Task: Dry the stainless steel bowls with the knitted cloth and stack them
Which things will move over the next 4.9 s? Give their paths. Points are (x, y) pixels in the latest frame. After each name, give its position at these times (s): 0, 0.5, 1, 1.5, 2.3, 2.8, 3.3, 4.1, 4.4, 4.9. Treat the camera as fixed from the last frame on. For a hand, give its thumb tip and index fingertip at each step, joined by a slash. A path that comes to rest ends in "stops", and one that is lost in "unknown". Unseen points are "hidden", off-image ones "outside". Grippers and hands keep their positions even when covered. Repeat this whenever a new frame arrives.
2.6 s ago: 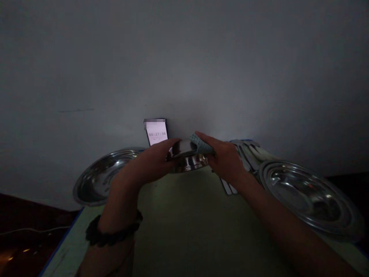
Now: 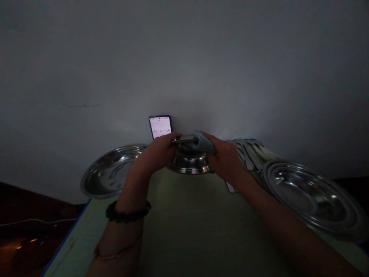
blue-green knitted cloth: (203, 142) (206, 144) (200, 147) (201, 144) (212, 142) (203, 144) (207, 148) (204, 144) (205, 142) (202, 144)
left hand: (177, 144)/(185, 141) (176, 143)/(182, 144) (180, 159)/(184, 152) (174, 153)/(182, 142) (176, 156)/(180, 150) (175, 156)/(186, 144) (171, 150)/(179, 149) (182, 149)/(190, 144) (182, 145)/(189, 139) (182, 151)/(194, 139)
right hand: (209, 149)/(197, 133) (208, 147)/(202, 137) (211, 154)/(192, 138) (209, 152)/(195, 135) (212, 147)/(204, 135) (211, 151)/(197, 134) (207, 146)/(201, 141) (209, 149)/(198, 137) (209, 148)/(199, 137) (211, 152)/(195, 137)

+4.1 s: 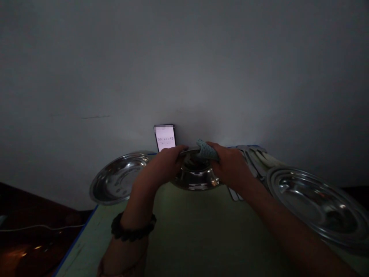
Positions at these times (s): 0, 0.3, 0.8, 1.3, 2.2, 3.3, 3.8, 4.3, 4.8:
small stainless steel bowl: (195, 168) (197, 167) (198, 165) (196, 157) (199, 162) (201, 165) (195, 163) (199, 165) (195, 171)
left hand: (185, 157)/(193, 152) (186, 153)/(192, 146) (186, 158)/(198, 147) (181, 155)/(191, 140) (191, 153)/(196, 142) (190, 155)/(197, 144) (183, 148)/(185, 146) (192, 155)/(195, 149) (187, 155)/(192, 155)

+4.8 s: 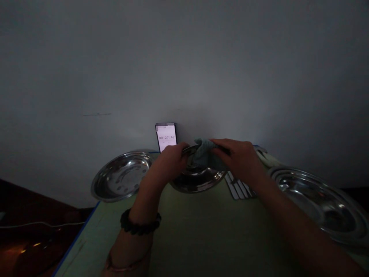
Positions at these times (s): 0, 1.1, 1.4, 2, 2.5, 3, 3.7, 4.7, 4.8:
small stainless steel bowl: (196, 169) (197, 167) (198, 165) (199, 163) (200, 160) (199, 159) (198, 135) (197, 142) (199, 139)
blue-green knitted cloth: (205, 154) (211, 149) (212, 148) (209, 150) (208, 150) (212, 147) (223, 145) (235, 137) (237, 136)
left hand: (189, 153)/(194, 153) (190, 151)/(195, 147) (190, 150)/(195, 144) (190, 154)/(196, 145) (189, 157)/(198, 144) (187, 153)/(195, 142) (183, 128)/(185, 116) (182, 127)/(182, 114) (181, 125)/(177, 112)
right hand: (212, 148)/(205, 144) (211, 151)/(204, 145) (213, 151)/(204, 143) (215, 154)/(202, 142) (217, 155)/(201, 143) (214, 153)/(205, 139) (224, 134)/(217, 134) (229, 129)/(226, 129) (232, 128)/(229, 128)

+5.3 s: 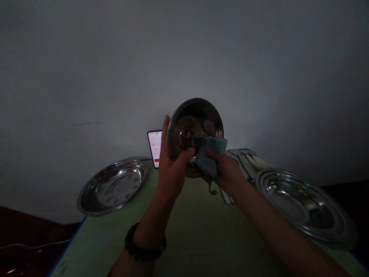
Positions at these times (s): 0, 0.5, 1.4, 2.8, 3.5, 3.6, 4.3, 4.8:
small stainless steel bowl: (194, 137) (182, 170) (189, 139) (180, 139) (183, 159) (183, 163) stops
blue-green knitted cloth: (209, 155) (210, 153) (211, 154) (207, 152) (212, 149) (210, 150) (214, 145) (212, 148)
left hand: (194, 148)/(171, 116) (183, 152)/(190, 137) (176, 140)/(170, 122) (161, 128)/(163, 125) (176, 145)/(180, 139) (179, 147)/(184, 141) stops
right hand: (205, 150)/(206, 145) (203, 152)/(201, 145) (207, 156)/(210, 146) (205, 147)/(200, 151) (207, 148)/(205, 145) stops

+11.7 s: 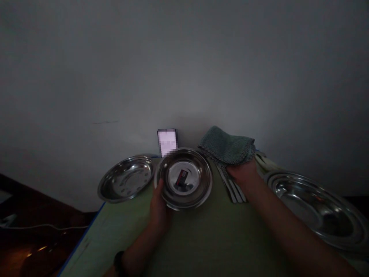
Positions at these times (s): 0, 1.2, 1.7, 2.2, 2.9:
small stainless steel bowl: (184, 178) (193, 186) (192, 182) stops
blue-green knitted cloth: (228, 146) (182, 179) (181, 179) (182, 180) (187, 200)
left hand: (163, 179)/(166, 174) (168, 178)/(177, 174) (167, 176)/(178, 174) unknown
right hand: (229, 141)/(216, 136) (181, 180)/(187, 164) (171, 194)/(177, 169) (175, 194)/(175, 188) (194, 210)/(182, 191)

